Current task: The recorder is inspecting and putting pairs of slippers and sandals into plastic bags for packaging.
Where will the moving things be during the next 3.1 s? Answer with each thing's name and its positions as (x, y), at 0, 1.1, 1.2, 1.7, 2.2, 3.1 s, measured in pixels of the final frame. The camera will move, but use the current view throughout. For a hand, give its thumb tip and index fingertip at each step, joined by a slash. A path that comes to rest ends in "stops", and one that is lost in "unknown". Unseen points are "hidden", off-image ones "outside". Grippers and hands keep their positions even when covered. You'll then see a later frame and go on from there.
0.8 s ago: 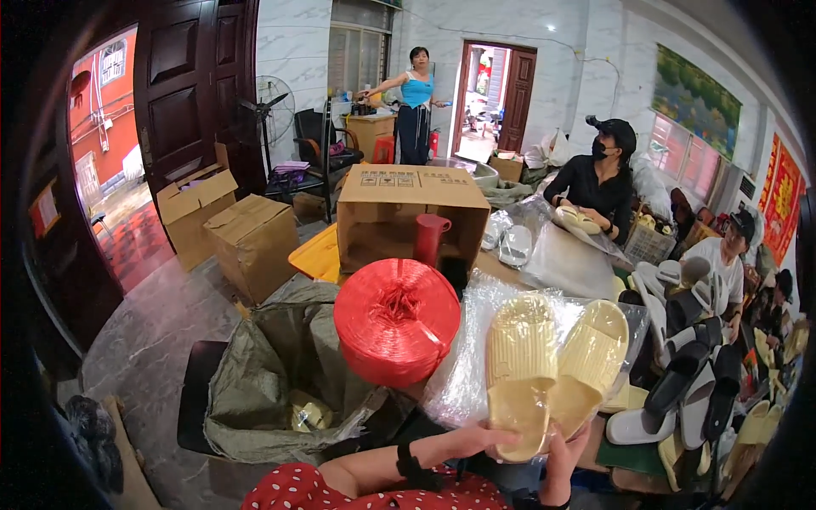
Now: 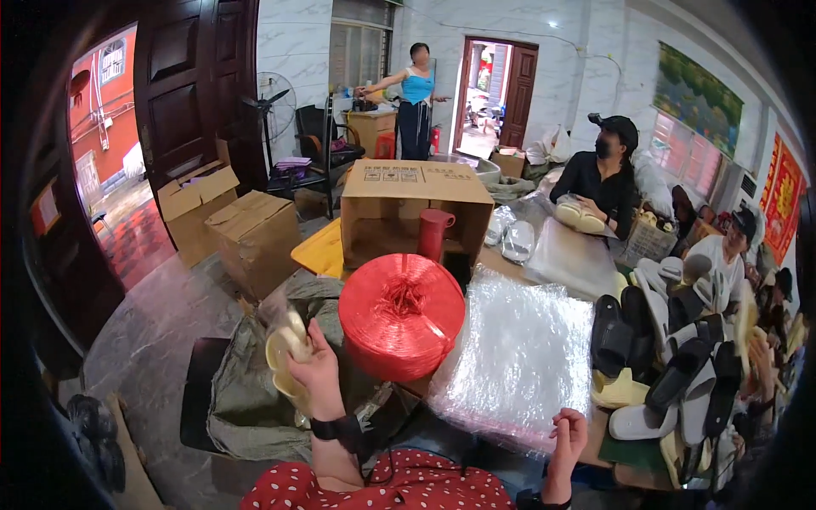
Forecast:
pair of yellow slippers in a clear bag: (288, 357) (326, 408) stops
yellow slipper: hidden (696, 324) (693, 317) (701, 305) (510, 361) (484, 348)
left hand: (281, 341)/(296, 321) (504, 417)/(509, 385) (501, 416)/(505, 383) (503, 417)/(508, 386) (502, 418)/(507, 389) (507, 417)/(513, 384)
right hand: (562, 421)/(563, 412) (687, 338)/(691, 337) (679, 327)/(683, 331) (684, 347)/(681, 342) (537, 407)/(532, 406) (498, 341)/(515, 330)

